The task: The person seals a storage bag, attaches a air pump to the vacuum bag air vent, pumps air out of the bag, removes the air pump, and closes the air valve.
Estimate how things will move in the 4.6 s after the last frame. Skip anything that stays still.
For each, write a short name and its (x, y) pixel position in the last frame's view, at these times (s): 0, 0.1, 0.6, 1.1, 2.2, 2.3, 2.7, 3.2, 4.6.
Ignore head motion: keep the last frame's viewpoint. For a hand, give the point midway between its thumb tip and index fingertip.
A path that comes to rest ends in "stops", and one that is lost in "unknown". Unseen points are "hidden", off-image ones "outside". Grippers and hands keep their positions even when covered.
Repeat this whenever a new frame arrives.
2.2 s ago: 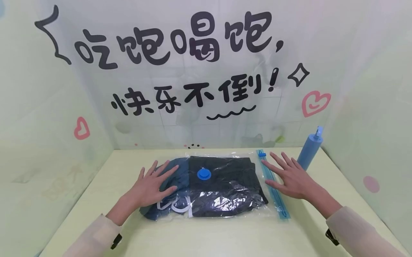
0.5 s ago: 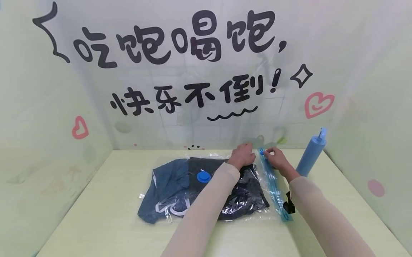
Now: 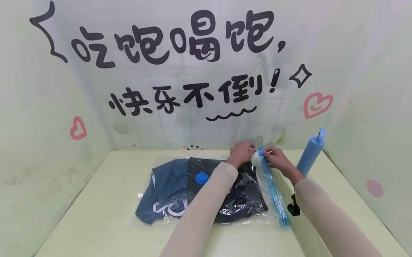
small blue slider clip: (261, 152) (261, 153) (262, 155) (265, 158) (268, 170) (268, 171) (270, 175) (269, 178) (268, 179)
left hand: (249, 149) (250, 150) (253, 152) (256, 153) stops
right hand: (257, 154) (256, 154) (256, 156) (259, 160) (263, 170) (263, 171) (264, 174) (264, 179) (264, 181)

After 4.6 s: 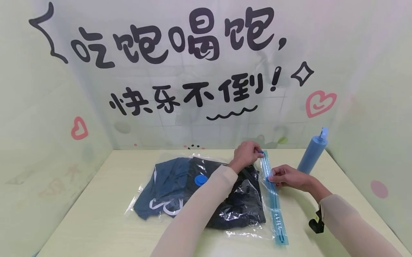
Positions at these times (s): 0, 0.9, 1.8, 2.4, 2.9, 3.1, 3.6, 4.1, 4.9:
small blue slider clip: (268, 179) (272, 190) (273, 194) (276, 200) (275, 201) (276, 206) (280, 214) (282, 222) (282, 226)
right hand: (264, 181) (267, 193) (270, 197) (272, 203) (271, 204) (271, 208) (274, 216) (277, 224) (277, 230)

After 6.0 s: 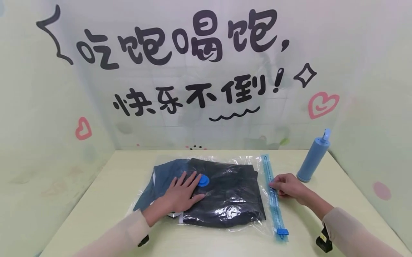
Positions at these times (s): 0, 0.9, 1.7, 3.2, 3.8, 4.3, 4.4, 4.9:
right hand: (265, 186) (266, 183) (250, 174) (198, 177) stops

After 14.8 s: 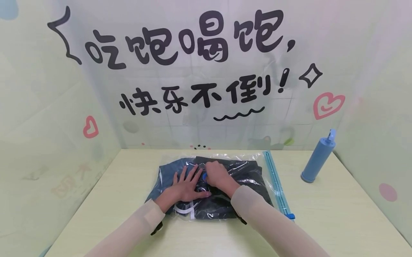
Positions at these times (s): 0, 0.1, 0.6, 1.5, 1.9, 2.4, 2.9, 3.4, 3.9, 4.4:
round blue valve cap: (207, 176) (207, 176) (207, 177) (206, 179) (206, 178) (207, 179) (207, 175) (207, 177) (206, 178) (220, 170)
right hand: (201, 175) (201, 175) (201, 178) (201, 179) (202, 179) (202, 180) (198, 175) (200, 176) (201, 178) (212, 171)

